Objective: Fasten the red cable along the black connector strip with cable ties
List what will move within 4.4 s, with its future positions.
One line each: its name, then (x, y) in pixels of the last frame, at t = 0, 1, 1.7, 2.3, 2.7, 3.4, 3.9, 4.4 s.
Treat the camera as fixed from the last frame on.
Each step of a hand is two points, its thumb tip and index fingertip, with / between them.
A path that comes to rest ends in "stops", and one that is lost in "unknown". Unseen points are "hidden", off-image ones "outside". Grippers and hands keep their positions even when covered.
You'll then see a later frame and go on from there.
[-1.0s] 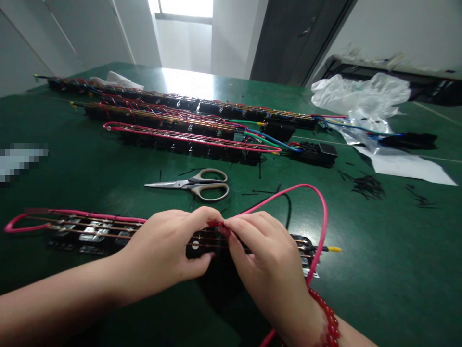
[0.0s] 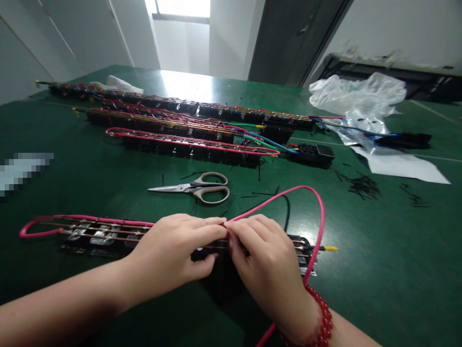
black connector strip: (195, 249) (194, 244) stops
red cable: (270, 200) (268, 203) (271, 206) (273, 217) (271, 214) (270, 211) stops
left hand: (207, 248)/(227, 240) (209, 249)/(222, 233) (208, 240)/(218, 223) (213, 244)/(219, 224) (215, 246)/(220, 227) (216, 245)/(216, 232) (218, 247)/(221, 232) (217, 248)/(217, 236)
right hand: (232, 230)/(224, 230) (232, 238)/(231, 250) (215, 244)/(223, 225) (222, 233)/(222, 217) (229, 231)/(223, 229) (226, 240)/(224, 247) (231, 231)/(226, 238) (233, 229)/(226, 238)

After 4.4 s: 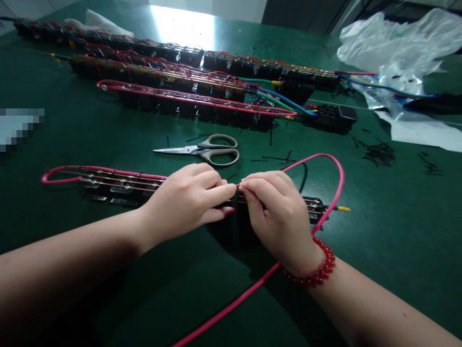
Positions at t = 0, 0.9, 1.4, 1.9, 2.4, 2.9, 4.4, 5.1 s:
red cable: (289, 168) (290, 171) (310, 181) (301, 184) (304, 191) (325, 205) (327, 214) (333, 220)
right hand: (247, 187)/(240, 195) (245, 189)/(237, 190) (248, 183)/(242, 190) (249, 193)/(239, 205) (243, 192)/(237, 201) (251, 181)/(247, 187) (241, 187)/(240, 180) (243, 189)/(242, 186)

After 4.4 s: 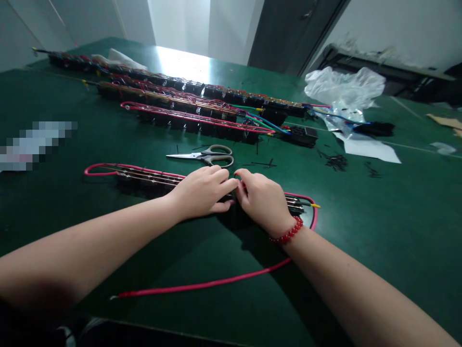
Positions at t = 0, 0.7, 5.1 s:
red cable: (296, 196) (300, 199) (284, 191)
right hand: (238, 181)/(236, 178) (238, 182)/(238, 182) (414, 148)/(421, 150)

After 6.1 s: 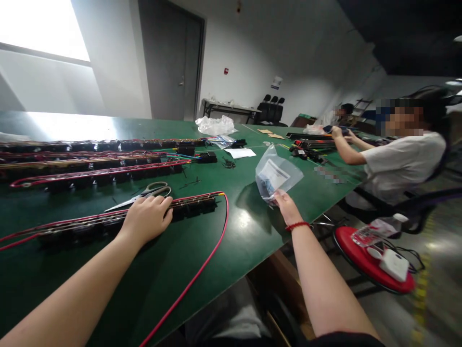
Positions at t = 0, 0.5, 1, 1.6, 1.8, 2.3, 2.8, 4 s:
black connector strip: (130, 220) (120, 218) (122, 216) (122, 219) (121, 220) (121, 220) (122, 221) (127, 215)
clear plastic bag with blue label: (261, 177) (246, 210) (250, 201) (268, 189) (266, 195) (266, 184) (261, 180) (268, 142)
left hand: (172, 207)/(171, 200) (162, 204)/(162, 197) (162, 203)/(162, 195) stops

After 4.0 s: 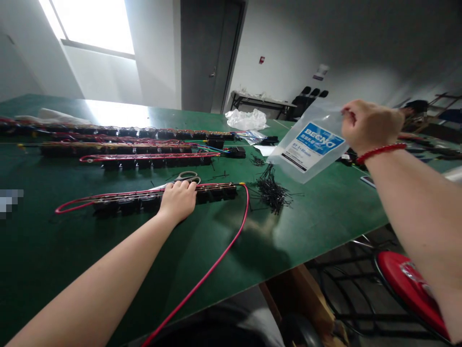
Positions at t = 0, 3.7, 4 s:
clear plastic bag with blue label: (310, 143) (255, 137) (255, 137)
right hand: (340, 115)/(340, 113) (268, 168)/(269, 162) (256, 163)/(256, 158)

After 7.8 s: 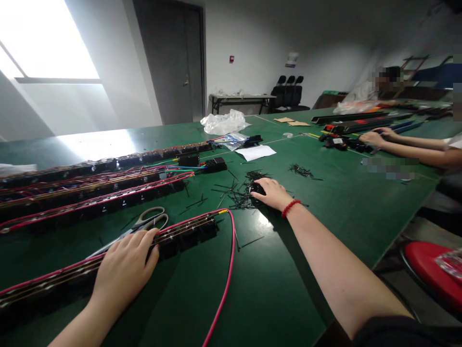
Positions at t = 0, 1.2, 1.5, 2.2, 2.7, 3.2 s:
right hand: (252, 191)/(255, 181) (262, 183)/(258, 182) (261, 183)/(256, 181) (262, 181)/(259, 178) (265, 181)/(261, 176) (268, 172)/(264, 170)

